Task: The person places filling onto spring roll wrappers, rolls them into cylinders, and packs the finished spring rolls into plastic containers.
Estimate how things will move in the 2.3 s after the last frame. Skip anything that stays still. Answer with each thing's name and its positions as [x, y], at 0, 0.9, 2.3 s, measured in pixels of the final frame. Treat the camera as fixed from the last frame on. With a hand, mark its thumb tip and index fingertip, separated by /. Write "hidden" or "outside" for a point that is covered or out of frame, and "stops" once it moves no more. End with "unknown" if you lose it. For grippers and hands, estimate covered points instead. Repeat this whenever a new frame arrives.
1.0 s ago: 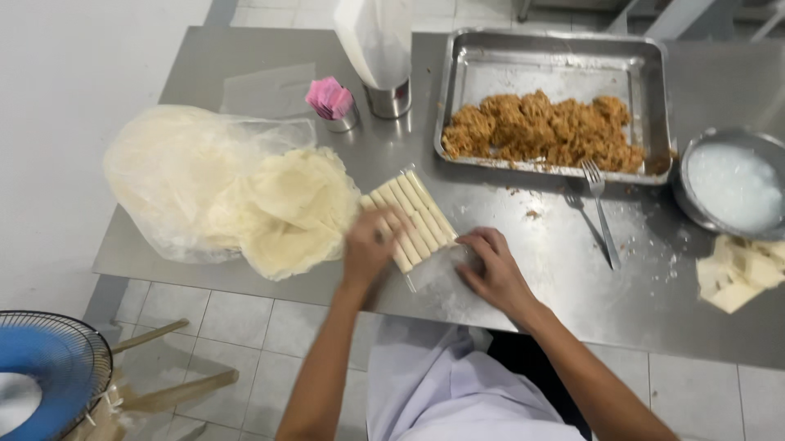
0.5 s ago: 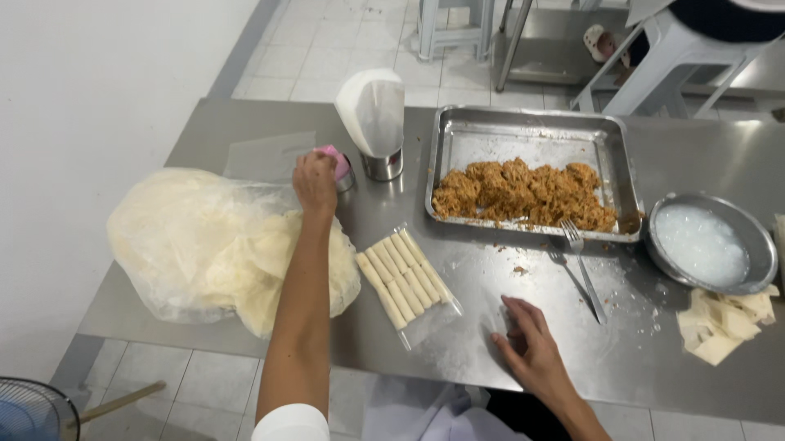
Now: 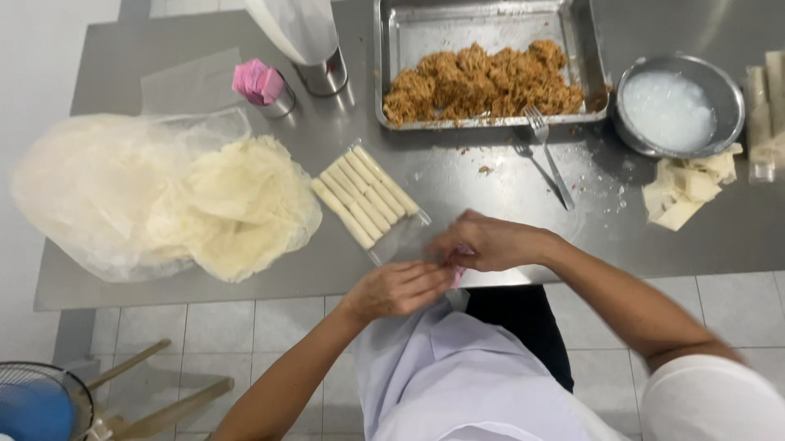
clear plastic pack of spring rolls: [368, 201] [364, 199] [394, 229]
pink paper label: [456, 267] [392, 229] [377, 227]
left hand: [443, 297]/[453, 286] [397, 252]/[396, 252] [368, 223]/[371, 203]
right hand: [451, 269]/[431, 260] [402, 242]/[397, 226] [441, 254]/[446, 214]

